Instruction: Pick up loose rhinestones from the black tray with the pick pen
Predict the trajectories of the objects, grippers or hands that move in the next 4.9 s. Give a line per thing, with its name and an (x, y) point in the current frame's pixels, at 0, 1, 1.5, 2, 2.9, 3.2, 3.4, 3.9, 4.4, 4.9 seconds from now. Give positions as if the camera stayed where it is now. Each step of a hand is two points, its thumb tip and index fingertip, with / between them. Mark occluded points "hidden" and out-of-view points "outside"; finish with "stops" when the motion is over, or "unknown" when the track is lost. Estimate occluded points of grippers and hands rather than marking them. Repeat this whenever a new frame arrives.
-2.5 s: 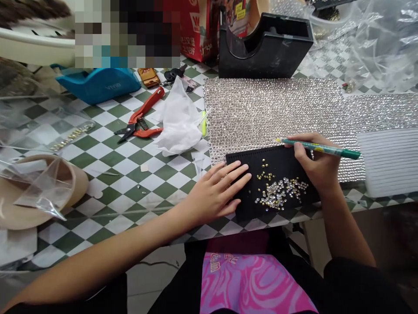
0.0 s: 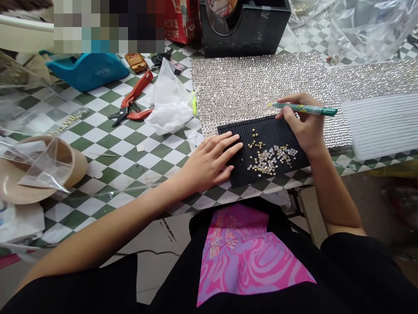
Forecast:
green pick pen with yellow tip: (304, 108) (310, 109) (328, 103) (344, 109) (318, 137) (314, 114) (311, 101) (306, 102) (306, 146) (298, 103)
right hand: (282, 108)/(279, 105) (285, 109)/(282, 105) (300, 102)/(292, 103) (311, 104)/(302, 108) (296, 148)/(291, 132) unknown

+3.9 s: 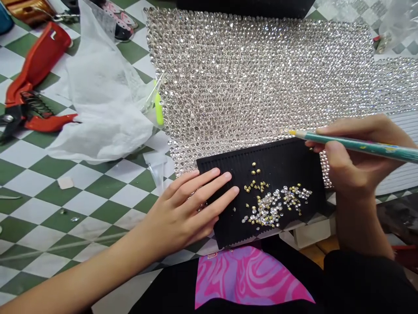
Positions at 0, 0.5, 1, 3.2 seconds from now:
green pick pen with yellow tip: (356, 145) (340, 223) (341, 141) (330, 194)
right hand: (319, 146)/(321, 134) (302, 214)/(292, 205) (301, 171)/(302, 150) (321, 192)/(304, 183)

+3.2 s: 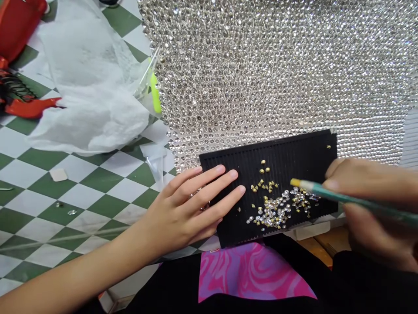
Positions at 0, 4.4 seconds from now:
green pick pen with yellow tip: (356, 201) (368, 125)
right hand: (342, 197)/(325, 187) (351, 125)/(347, 110)

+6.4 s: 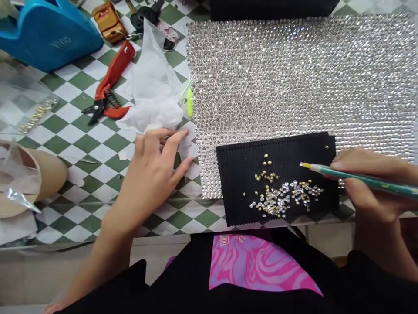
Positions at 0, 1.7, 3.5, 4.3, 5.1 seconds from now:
green pick pen with yellow tip: (361, 179) (322, 176) stops
small clear plastic cone bag: (187, 150) hidden (218, 77) (240, 117) (255, 141)
left hand: (191, 158)/(186, 128) (141, 104)/(144, 90) (220, 125)/(199, 143) (232, 154)/(226, 171) (242, 165)/(230, 185)
right hand: (336, 172)/(336, 160) (190, 89)/(211, 39) (177, 150)/(209, 118) unknown

